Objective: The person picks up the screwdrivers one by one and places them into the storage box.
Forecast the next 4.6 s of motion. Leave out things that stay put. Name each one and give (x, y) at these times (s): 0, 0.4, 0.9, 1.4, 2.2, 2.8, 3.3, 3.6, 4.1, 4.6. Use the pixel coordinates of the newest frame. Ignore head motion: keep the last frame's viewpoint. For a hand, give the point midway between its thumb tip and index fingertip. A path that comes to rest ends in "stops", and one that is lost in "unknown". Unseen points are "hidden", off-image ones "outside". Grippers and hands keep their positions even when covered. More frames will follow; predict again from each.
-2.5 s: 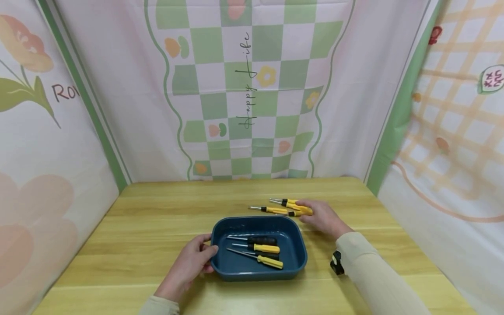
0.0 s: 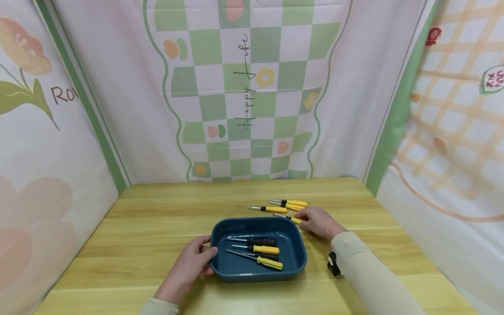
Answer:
small yellow screwdriver with black collar: (292, 220) (293, 220) (293, 220) (292, 216) (287, 210) (279, 210) (272, 214) (268, 219) (264, 226) (261, 236)
right hand: (307, 222) (306, 224) (308, 223) (307, 219) (303, 211) (295, 212) (289, 215) (285, 219) (281, 227) (277, 234)

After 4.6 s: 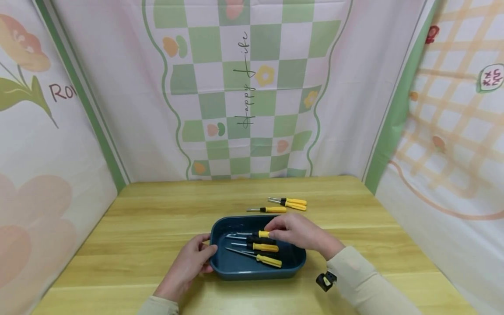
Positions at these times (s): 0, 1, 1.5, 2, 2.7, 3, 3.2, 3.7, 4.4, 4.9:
small yellow screwdriver with black collar: (261, 234) (256, 253) (256, 260) (257, 263) (258, 264) (258, 265) (262, 269) stops
right hand: (277, 233) (272, 250) (273, 258) (274, 260) (275, 262) (275, 262) (274, 262) (274, 262) (273, 252) (275, 236)

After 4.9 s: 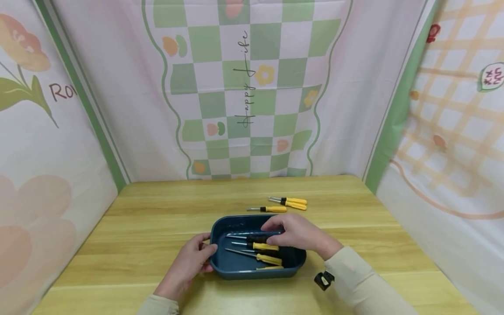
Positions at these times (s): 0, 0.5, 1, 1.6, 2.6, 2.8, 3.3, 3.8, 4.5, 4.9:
right hand: (275, 235) (278, 216) (281, 205) (285, 200) (284, 205) (283, 207) (283, 208) (282, 210) stops

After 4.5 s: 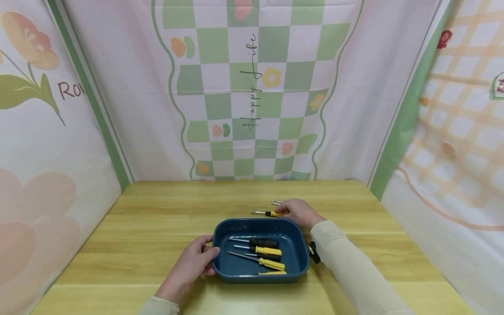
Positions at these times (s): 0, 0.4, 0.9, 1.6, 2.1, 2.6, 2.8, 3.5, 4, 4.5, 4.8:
small yellow screwdriver with black collar: (272, 214) (272, 213) (273, 216) (274, 210) (276, 207) (273, 207) (271, 208) (264, 213) (261, 219) (257, 223) (256, 224)
right hand: (288, 215) (288, 215) (289, 217) (290, 212) (292, 208) (290, 208) (288, 209) (282, 213) (279, 218) (276, 222) (274, 223)

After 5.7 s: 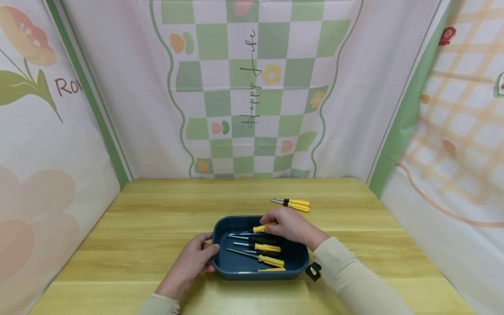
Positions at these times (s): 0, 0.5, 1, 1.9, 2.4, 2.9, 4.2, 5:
right hand: (273, 226) (274, 229) (274, 229) (274, 229) (274, 229) (274, 229) (280, 212) (292, 204)

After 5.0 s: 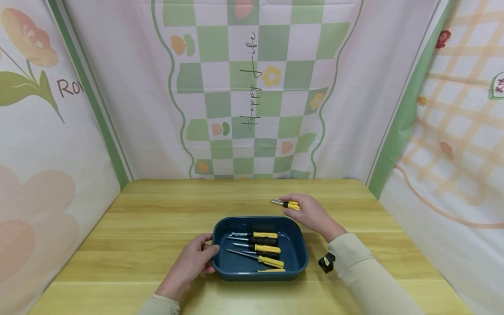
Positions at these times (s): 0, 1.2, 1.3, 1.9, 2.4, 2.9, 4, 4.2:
right hand: (292, 205) (303, 203) (303, 203) (304, 205) (303, 207) (305, 210) stops

